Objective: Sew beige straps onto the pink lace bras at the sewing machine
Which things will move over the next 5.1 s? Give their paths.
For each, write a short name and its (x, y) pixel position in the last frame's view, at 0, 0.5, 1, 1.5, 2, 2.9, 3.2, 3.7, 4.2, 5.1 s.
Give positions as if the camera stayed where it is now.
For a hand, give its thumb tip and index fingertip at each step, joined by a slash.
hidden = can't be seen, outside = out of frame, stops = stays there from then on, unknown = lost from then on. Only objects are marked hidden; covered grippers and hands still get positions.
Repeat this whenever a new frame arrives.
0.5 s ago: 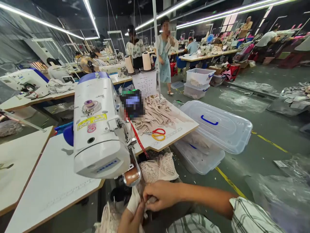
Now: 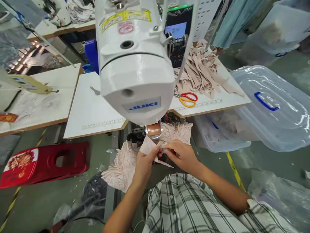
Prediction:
pink lace bra: (154, 148) (156, 146) (158, 144) (159, 144) (161, 144) (162, 146) (150, 136) (150, 134) (150, 133) (153, 135)
left hand: (160, 145)/(158, 146) (163, 151)/(163, 152) (165, 148)/(164, 149) (163, 149)/(162, 154) (167, 150)/(164, 155) (133, 162)/(145, 138) (156, 154)/(153, 136) (150, 142)/(157, 128) (154, 140)/(158, 126) (156, 138)/(155, 126)
right hand: (166, 149)/(164, 149) (164, 149)/(165, 151) (166, 149)/(166, 151) (170, 148)/(170, 145) (168, 151)/(167, 150) (166, 146)/(163, 146) (161, 129)/(166, 130) (159, 128)/(158, 129) (162, 126)/(158, 127) unknown

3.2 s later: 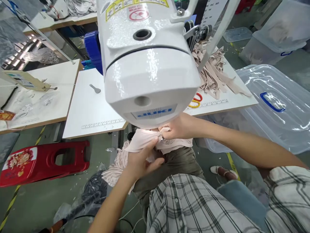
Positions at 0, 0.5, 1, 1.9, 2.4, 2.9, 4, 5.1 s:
pink lace bra: (154, 140) (153, 137) (154, 137) (156, 139) (162, 140) (163, 138) (170, 148) (164, 149)
left hand: (160, 159)/(157, 140) (154, 145)/(162, 132) (158, 144)/(163, 129) (160, 142)/(159, 129) (161, 139)/(157, 127) (162, 142)/(160, 127) (184, 170)/(176, 151) (163, 150)/(165, 159)
right hand: (165, 132)/(171, 134) (163, 132)/(162, 133) (167, 129)/(162, 131) unknown

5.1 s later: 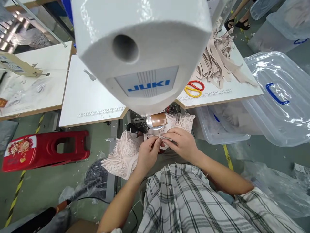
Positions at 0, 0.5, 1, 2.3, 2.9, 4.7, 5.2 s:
pink lace bra: (162, 137) (171, 130) (158, 135) (156, 135) (162, 132) (155, 125) (158, 125)
red and yellow scissors: (192, 89) (187, 86) (187, 145) (171, 145) (192, 80) stops
left hand: (161, 138)/(163, 147) (162, 134)/(159, 143) (153, 132)/(153, 138) (150, 134)/(150, 141) (154, 134)/(154, 142) (160, 132)/(157, 118) (160, 130)/(157, 118)
right hand: (164, 138)/(161, 137) (193, 87)/(191, 83) (188, 149)/(184, 141) (168, 148)/(164, 141) (186, 108)/(185, 100) unknown

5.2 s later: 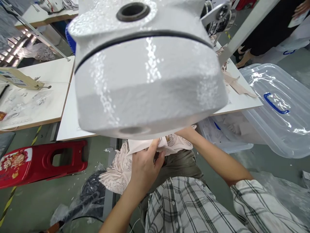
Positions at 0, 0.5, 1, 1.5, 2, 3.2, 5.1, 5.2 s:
pink lace bra: (160, 144) (160, 144) (158, 143) (162, 141) (164, 140) (192, 157) (179, 166) (190, 162)
left hand: (162, 149)/(158, 136) (160, 149)/(157, 135) (157, 149)/(155, 136) (161, 148)/(159, 134) (165, 153)/(144, 135) (148, 155)/(149, 150) (167, 155)/(168, 160) (171, 155)/(171, 159)

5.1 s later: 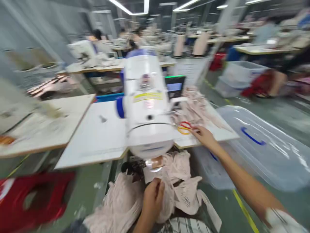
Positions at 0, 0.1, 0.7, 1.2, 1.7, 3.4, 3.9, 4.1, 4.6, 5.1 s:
pink lace bra: (177, 193) (186, 188) (189, 194) (186, 193) (184, 184) (168, 185) (170, 185) (171, 185) (174, 179) (170, 179)
beige strap: hidden hidden hidden (193, 101) (188, 172) hidden hidden hidden hidden hidden
left hand: (165, 180)/(166, 187) (169, 179)/(169, 185) (175, 182)/(175, 187) (170, 180)/(172, 176) (196, 204)/(196, 206) (159, 165)/(164, 162) (158, 164)/(163, 160) (158, 164)/(163, 160) (156, 167)/(160, 163) (154, 167)/(158, 163)

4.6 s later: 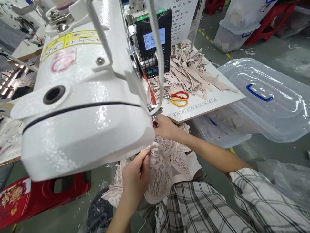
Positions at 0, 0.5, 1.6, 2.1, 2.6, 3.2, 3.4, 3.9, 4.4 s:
pink lace bra: (167, 165) (163, 165) (168, 162) (170, 164) (169, 160) (162, 163) (162, 164) (163, 165) (192, 168)
left hand: (145, 157)/(150, 149) (143, 156)/(149, 150) (160, 158)/(155, 146) (160, 157)/(157, 143) (154, 158)/(149, 147) (138, 153)/(135, 168) (138, 154)/(137, 169) (141, 156)/(143, 164) (181, 169)/(184, 175)

